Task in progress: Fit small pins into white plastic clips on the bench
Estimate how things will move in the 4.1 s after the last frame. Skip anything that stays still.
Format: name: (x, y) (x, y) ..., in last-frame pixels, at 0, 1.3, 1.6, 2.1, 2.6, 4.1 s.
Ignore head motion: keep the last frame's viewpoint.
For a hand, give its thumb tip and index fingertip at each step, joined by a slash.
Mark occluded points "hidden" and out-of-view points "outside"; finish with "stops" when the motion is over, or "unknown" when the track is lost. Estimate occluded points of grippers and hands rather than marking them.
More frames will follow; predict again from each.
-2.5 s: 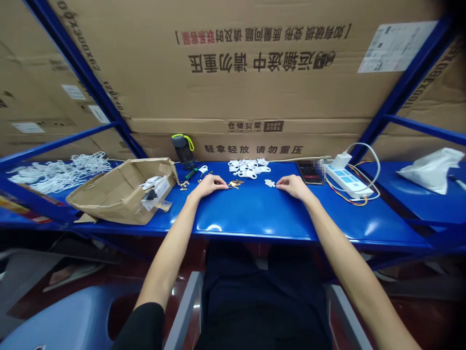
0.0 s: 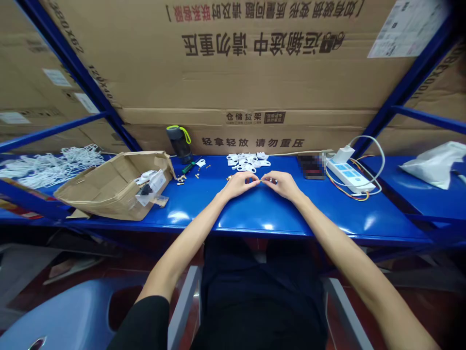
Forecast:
small white plastic clip: hidden hidden hidden (271, 177) (262, 177) (259, 181)
right hand: (264, 181)/(260, 181) (276, 184)/(275, 179) (277, 181)/(276, 182) (270, 177)/(272, 178) (262, 178)/(262, 177) (260, 181)/(259, 183)

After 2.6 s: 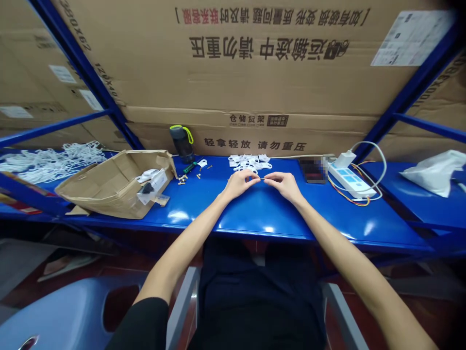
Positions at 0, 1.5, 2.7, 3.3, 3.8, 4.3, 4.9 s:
small brass pin: (261, 180) (260, 184) (251, 193) stops
small brass pin: hidden hidden hidden (241, 178) (242, 177) (243, 177) (254, 183)
small white plastic clip: (264, 180) (261, 184) (250, 193) stops
left hand: (260, 180)/(259, 180) (261, 184)/(259, 184) (237, 171)/(237, 172) (241, 178)/(240, 179) (240, 179)/(238, 180) (241, 178)/(240, 180) (253, 183)/(253, 183)
right hand: (264, 180)/(264, 179) (262, 183)/(261, 185) (251, 193)/(252, 195) (251, 194)/(252, 195) (258, 187)/(257, 188) (259, 186)/(257, 187) (257, 183)/(256, 185)

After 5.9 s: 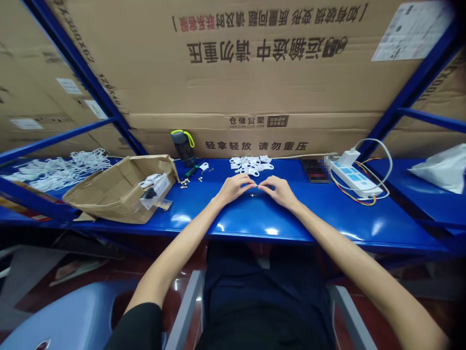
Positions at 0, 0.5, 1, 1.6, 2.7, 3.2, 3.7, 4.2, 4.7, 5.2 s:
small white plastic clip: hidden hidden hidden (276, 182) (260, 183) (261, 183) (260, 183) (260, 183) (257, 185) (257, 189)
right hand: (259, 186)/(258, 189) (259, 186)/(259, 188) (260, 185)/(259, 186) (278, 185)/(277, 183) (263, 182)/(261, 183) (263, 183)/(262, 181) (262, 183)/(260, 181) (260, 184)/(262, 183) (259, 186)/(257, 187) (259, 189)/(257, 191)

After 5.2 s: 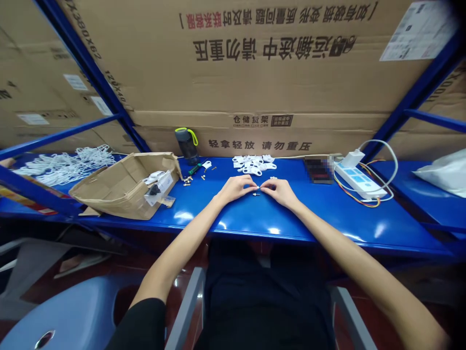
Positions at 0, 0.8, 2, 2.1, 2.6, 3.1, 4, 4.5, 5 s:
small brass pin: hidden hidden (240, 184) (240, 184) (241, 184) (243, 184) (251, 184) (259, 185) (260, 184)
left hand: (257, 189)/(257, 189) (253, 192)/(253, 192) (241, 184)/(241, 183) (239, 182)/(239, 181) (240, 183)/(241, 183) (243, 184)/(242, 184) (251, 183)/(251, 185) (258, 189)/(258, 186) (258, 186)/(258, 184)
right hand: (261, 188)/(259, 190) (261, 190)/(259, 192) (278, 184)/(277, 184) (278, 183)/(277, 183) (278, 183)/(276, 183) (276, 184)/(275, 184) (268, 185)/(265, 182) (263, 186)/(261, 188) (263, 185)/(261, 187)

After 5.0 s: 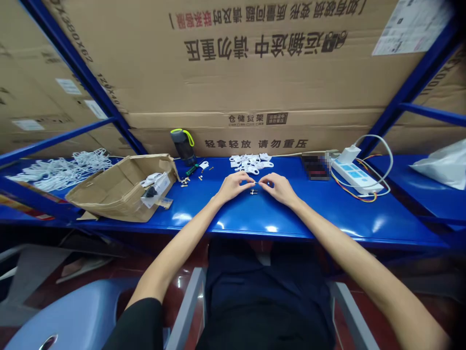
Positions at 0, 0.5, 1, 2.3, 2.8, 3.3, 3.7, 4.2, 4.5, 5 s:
small white plastic clip: hidden hidden (268, 180) (260, 182) (259, 182) (257, 183) (257, 183) (257, 183) (257, 183) (253, 186)
right hand: (260, 184)/(258, 186) (272, 181)/(269, 179) (269, 183)/(268, 184) (260, 184)/(259, 182) stops

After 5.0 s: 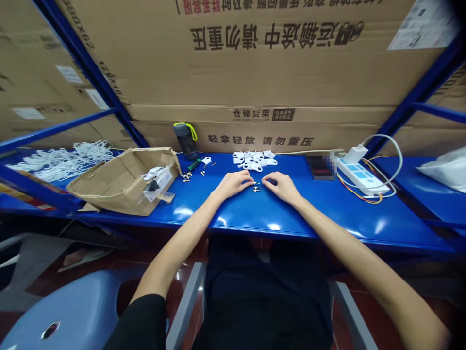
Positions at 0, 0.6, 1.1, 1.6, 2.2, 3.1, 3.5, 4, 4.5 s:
small brass pin: hidden hidden hidden hidden (243, 176) (246, 177) (259, 179) stops
left hand: (255, 183)/(255, 183) (256, 185)/(256, 186) (255, 185)/(256, 184) (247, 176)/(247, 177) (241, 178)/(241, 178) (245, 176)/(244, 177) (257, 180)/(258, 180) stops
right hand: (264, 182)/(261, 182) (282, 173)/(278, 174) (275, 175)/(272, 177) (273, 178)/(271, 178) (273, 178)/(272, 178) (273, 177)/(271, 178) (262, 181)/(261, 181) (265, 180)/(263, 183) (271, 175)/(269, 176)

